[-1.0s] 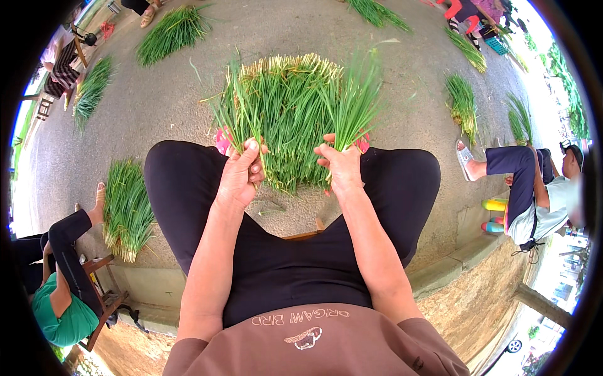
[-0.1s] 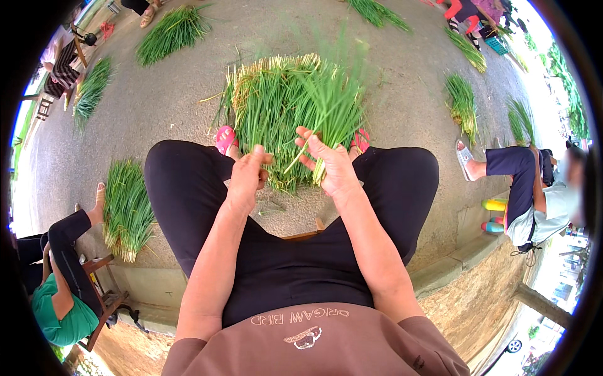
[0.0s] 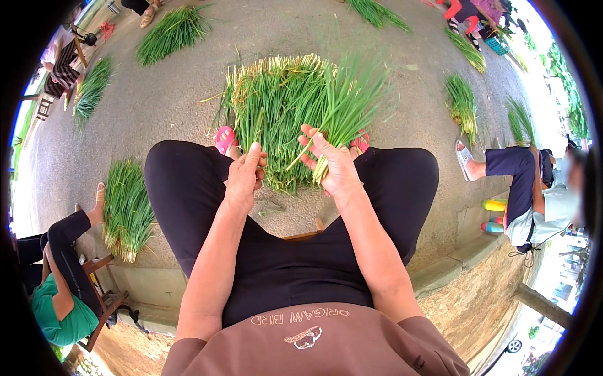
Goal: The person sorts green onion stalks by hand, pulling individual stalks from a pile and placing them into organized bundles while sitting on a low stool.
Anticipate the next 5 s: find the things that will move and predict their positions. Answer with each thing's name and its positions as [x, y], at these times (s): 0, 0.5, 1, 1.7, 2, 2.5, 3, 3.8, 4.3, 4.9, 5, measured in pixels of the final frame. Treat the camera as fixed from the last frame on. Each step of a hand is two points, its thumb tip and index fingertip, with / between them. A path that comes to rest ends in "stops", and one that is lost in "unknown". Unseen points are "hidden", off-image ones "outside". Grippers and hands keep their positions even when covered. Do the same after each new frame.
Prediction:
bunch of green onions: [345, 118] [351, 116] [334, 112] [327, 111] [333, 112] [316, 112] [306, 112] [334, 110] [321, 110] [315, 114] [313, 114]
green onion stalk: [257, 124] [272, 132] [263, 124] [281, 112] [300, 117] [282, 125] [265, 133] [301, 118] [285, 121] [244, 114] [245, 114]
left hand: [261, 147]/[267, 156] [280, 156]/[282, 158] [273, 148]/[282, 143] [280, 164]/[279, 158] [282, 180]/[281, 173] [263, 143]/[248, 123] [246, 139]/[246, 139] [279, 178]/[278, 170] [281, 153]/[282, 147] [275, 150]/[282, 149] [275, 150]/[282, 149]
right hand: [317, 134]/[312, 131] [325, 130]/[320, 130] [303, 144]/[309, 145] [297, 150]/[299, 150] [305, 146]/[310, 145] [293, 159]/[298, 156] [294, 163]/[298, 161] [312, 145]/[312, 144] [298, 156]/[300, 153] [293, 156]/[294, 155] [292, 158]/[293, 156]

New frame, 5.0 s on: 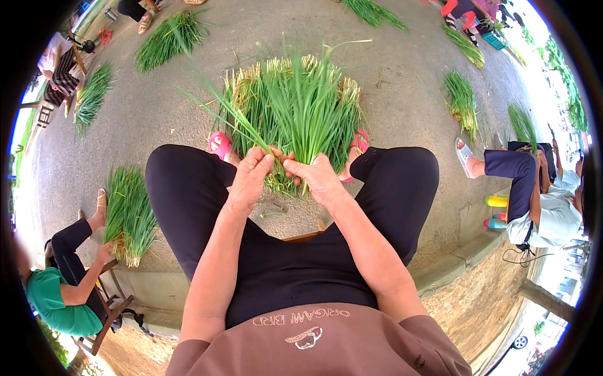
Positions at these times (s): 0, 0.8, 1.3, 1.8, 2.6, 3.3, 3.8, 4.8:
bunch of green onions: [307, 118] [303, 118] [317, 117] [316, 115] [338, 115] [362, 114] [357, 112] [322, 114]
green onion stalk: [240, 120] [267, 121] [273, 124] [285, 130] hidden hidden hidden hidden
left hand: [271, 155]/[278, 154] [272, 154]/[276, 153] [279, 162]/[277, 160] [274, 160]/[273, 153] [276, 163]/[278, 161] [271, 189]/[270, 177] [277, 179]/[274, 169] [294, 178]/[291, 178]
right hand: [287, 163]/[289, 161] [284, 168]/[287, 164] [290, 158]/[293, 154] [292, 157]/[296, 152] [307, 147]/[312, 142] [330, 133]/[337, 130] [319, 138]/[327, 134] [296, 149]/[296, 143]

